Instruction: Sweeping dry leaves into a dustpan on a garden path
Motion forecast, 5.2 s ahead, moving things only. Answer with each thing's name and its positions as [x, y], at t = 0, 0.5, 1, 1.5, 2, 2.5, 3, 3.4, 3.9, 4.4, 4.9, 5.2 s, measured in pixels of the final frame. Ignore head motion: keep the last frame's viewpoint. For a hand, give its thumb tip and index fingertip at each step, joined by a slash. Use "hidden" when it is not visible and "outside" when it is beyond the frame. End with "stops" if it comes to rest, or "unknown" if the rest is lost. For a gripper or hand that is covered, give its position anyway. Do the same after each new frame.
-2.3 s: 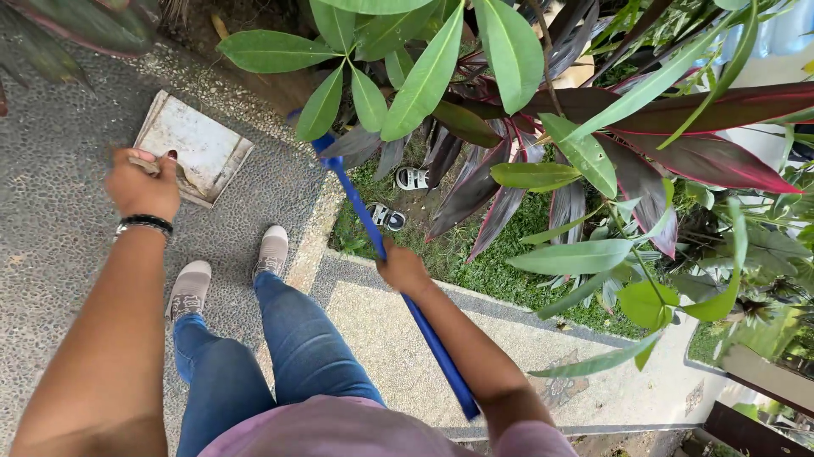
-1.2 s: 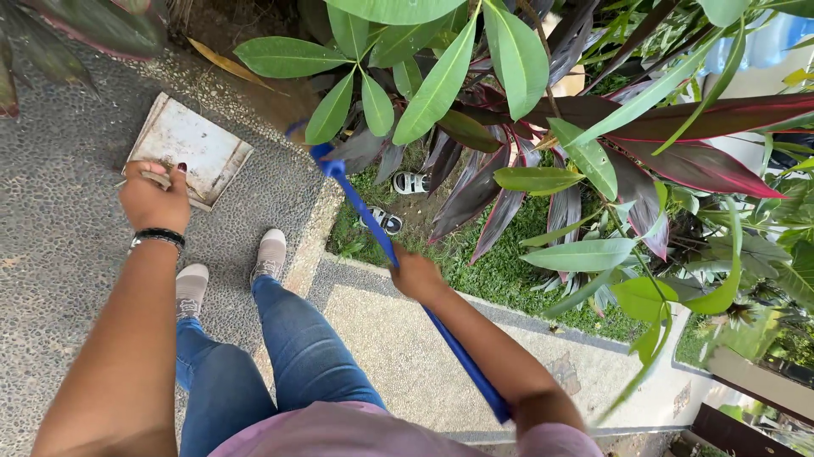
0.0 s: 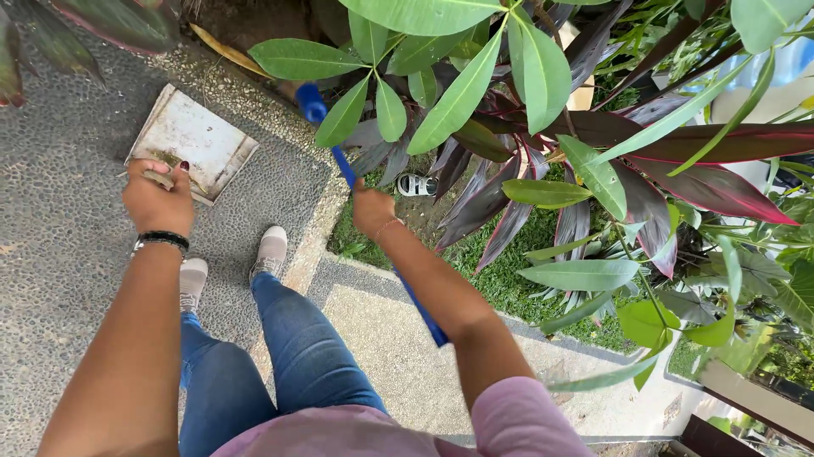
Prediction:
blue-handled straw broom: [323, 127] [346, 175] [338, 174] [331, 131] [331, 209] [290, 263] [334, 367] [408, 433] outside outside [545, 447] [583, 424]
white dustpan with wooden handle: [192, 142] [189, 137] [191, 142] [193, 146] [187, 141] [197, 155] [285, 207] [410, 315] [493, 376] [540, 386] [577, 375] [581, 365]
long narrow yellow-brown leaf: [229, 52] [202, 49] [208, 60] [223, 66] [200, 124] [244, 163] [273, 190] [384, 285] [469, 351] [519, 371] [550, 357] [553, 350]
left hand: [178, 163]/[162, 168] [182, 160]/[167, 164] [181, 164]/[165, 170] [181, 172]/[167, 176] [182, 174]/[166, 175] [181, 197]/[167, 196] [179, 247]/[178, 235] [369, 292]/[371, 286] [484, 340]/[485, 337] [554, 362]/[556, 359] [574, 355]/[576, 353] [578, 353]/[579, 351]
right hand: [367, 213]/[363, 181] [416, 266]/[409, 240] [424, 254]/[402, 226] [378, 215]/[373, 185] [402, 306]/[398, 275] [337, 364]/[337, 348] outside outside outside outside outside [570, 450]/[566, 451]

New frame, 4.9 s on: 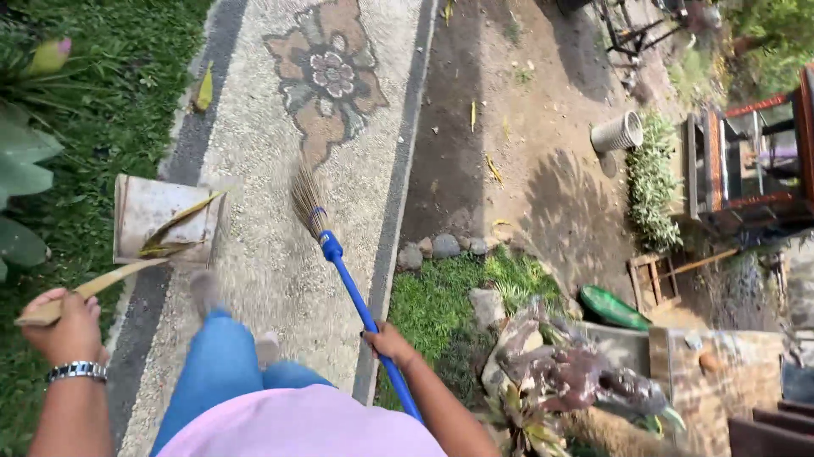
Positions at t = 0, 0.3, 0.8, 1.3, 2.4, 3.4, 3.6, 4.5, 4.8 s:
blue-handled straw broom: [338, 263] [302, 161] [284, 85] [277, 60] [287, 119] outside outside outside outside
white dustpan with wooden handle: [167, 222] [165, 164] [161, 107] [168, 103] [162, 95] outside outside outside outside
long narrow yellow-brown leaf: [181, 218] [183, 178] [177, 141] [184, 144] [191, 139] outside outside outside outside
yellow-green leaf: [205, 88] [205, 88] [203, 87] [157, 166] [154, 169] [166, 7] outside outside outside
small white flower: hidden hidden hidden hidden [142, 90] outside outside outside outside
left hand: [71, 299]/[61, 294] [109, 215]/[103, 208] [141, 134]/[137, 128] [147, 131]/[143, 128] [151, 133]/[145, 125] outside outside outside outside
right hand: [363, 340]/[365, 339] [337, 226]/[343, 226] [341, 124]/[336, 123] [354, 96]/[350, 87] [377, 133]/[368, 128] [349, 6]/[352, 7] outside outside outside

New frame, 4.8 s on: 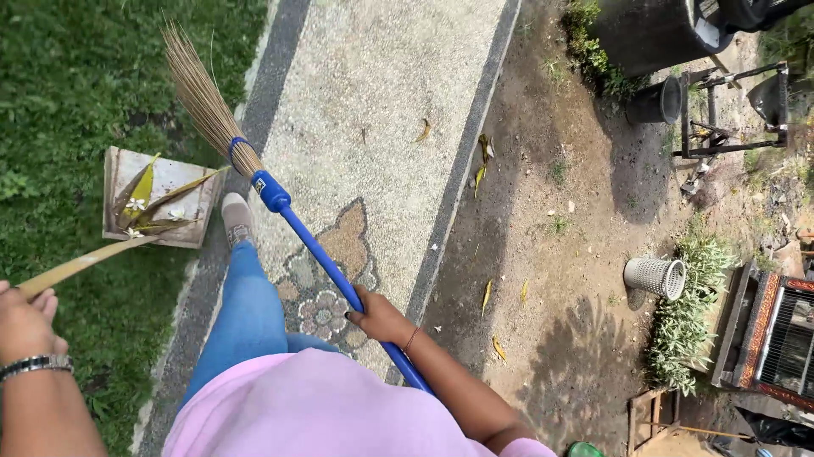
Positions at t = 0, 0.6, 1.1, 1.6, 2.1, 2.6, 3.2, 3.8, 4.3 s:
blue-handled straw broom: [285, 212] [394, 69] outside outside outside outside outside outside outside
white dustpan with wooden handle: [159, 198] outside outside outside outside outside outside outside outside
long narrow yellow-brown leaf: [178, 194] outside outside outside outside outside outside outside hidden
yellow-green leaf: [141, 190] outside outside outside outside outside outside outside hidden
white frangipani flower: [177, 213] [250, 35] outside outside outside outside outside outside hidden
small white flower: [136, 204] outside outside outside outside outside outside outside hidden
left hand: [10, 286]/[4, 274] outside outside outside outside outside outside outside outside
right hand: [351, 315]/[352, 290] [403, 147]/[406, 146] outside outside outside outside outside outside outside

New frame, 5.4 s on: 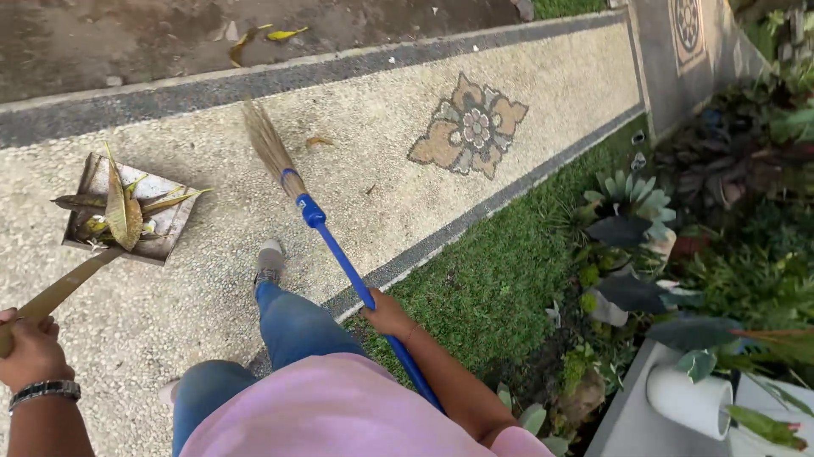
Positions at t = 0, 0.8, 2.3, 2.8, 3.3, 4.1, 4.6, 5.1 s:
blue-handled straw broom: [320, 228] [340, 194] [344, 43] [283, 10] outside outside [402, 15] outside
white dustpan with wooden handle: [131, 211] [267, 107] outside outside outside outside outside outside
long narrow yellow-brown leaf: [168, 203] [282, 123] hidden hidden hidden hidden hidden hidden
dry brown leaf: [86, 203] [241, 98] hidden hidden hidden hidden hidden hidden
broad tan-yellow leaf: [122, 212] [228, 138] [164, 50] [147, 39] [150, 46] [193, 5] outside [283, 12]
twisted dark brown leaf: [242, 44] [242, 44] hidden outside outside hidden hidden hidden
small bright yellow leaf: [285, 33] [285, 33] [285, 33] [240, 44] [184, 52] [219, 6] [263, 6] [300, 11]
left hand: [23, 322]/[15, 312] [221, 108]/[225, 100] outside outside outside outside outside outside
right hand: [362, 310]/[359, 302] [347, 268]/[349, 265] [361, 113]/[362, 114] [299, 66]/[303, 75] [260, 46]/[267, 60] [337, 26]/[339, 34] [406, 70]/[405, 77] [459, 34]/[455, 41]

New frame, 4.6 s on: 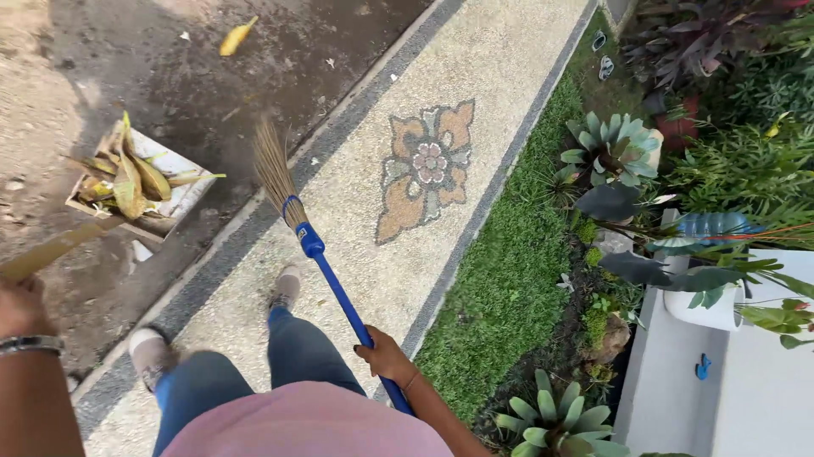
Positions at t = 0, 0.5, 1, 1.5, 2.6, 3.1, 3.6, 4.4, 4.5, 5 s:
blue-handled straw broom: [319, 259] [350, 157] [340, 50] [290, 21] outside outside outside outside outside outside
white dustpan with wooden handle: [140, 182] [206, 127] [178, 35] hidden outside outside outside outside outside outside
broad tan-yellow leaf: [128, 184] [195, 133] [168, 39] hidden outside outside outside outside outside outside
small bright yellow leaf: [151, 176] [207, 128] [182, 45] hidden hidden hidden hidden hidden hidden hidden
wide golden yellow leaf: [237, 37] [237, 37] [237, 37] [176, 24] [125, 83] [122, 66] [180, 12] [195, 19] stops
left hand: [42, 258]/[41, 272] [111, 204]/[79, 185] [79, 71]/[104, 87] unknown
right hand: [354, 348]/[356, 343] [387, 234]/[386, 234] [381, 117]/[383, 121] [353, 77]/[350, 80] [286, 13]/outside [318, 17]/[313, 13] outside outside outside outside

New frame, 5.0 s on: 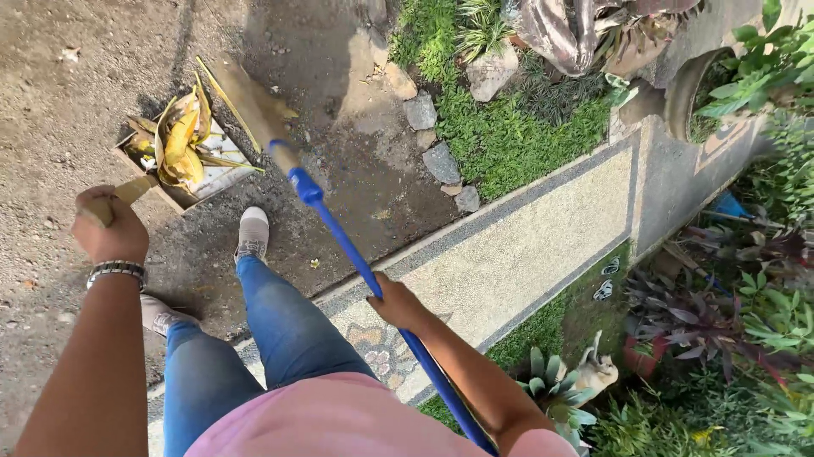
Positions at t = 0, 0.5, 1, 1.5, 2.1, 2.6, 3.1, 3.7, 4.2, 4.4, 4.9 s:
blue-handled straw broom: [318, 206] [333, 174] [311, 203] [269, 249] [227, 234] outside outside outside hidden hidden hidden
white dustpan with wooden handle: [183, 152] [174, 157] [165, 160] [162, 163] [52, 173] outside outside hidden hidden hidden outside
broad tan-yellow leaf: [179, 136] [168, 142] [160, 143] [110, 161] [39, 185] outside outside hidden hidden hidden outside
long slender yellow leaf: [229, 105] [206, 104] [202, 114] hidden hidden hidden hidden hidden hidden hidden hidden
curved orange leaf: [285, 110] [250, 100] [207, 134] hidden hidden hidden hidden hidden hidden hidden hidden
left hand: [108, 203]/[111, 195] [117, 210]/[118, 202] [115, 211]/[119, 200] [104, 219]/[107, 208] outside outside outside unknown
right hand: [369, 298]/[370, 279] [376, 267]/[374, 255] [374, 303]/[370, 280] [351, 340]/[346, 325] [349, 340]/[341, 304] [148, 309]/[136, 265] outside outside outside unknown

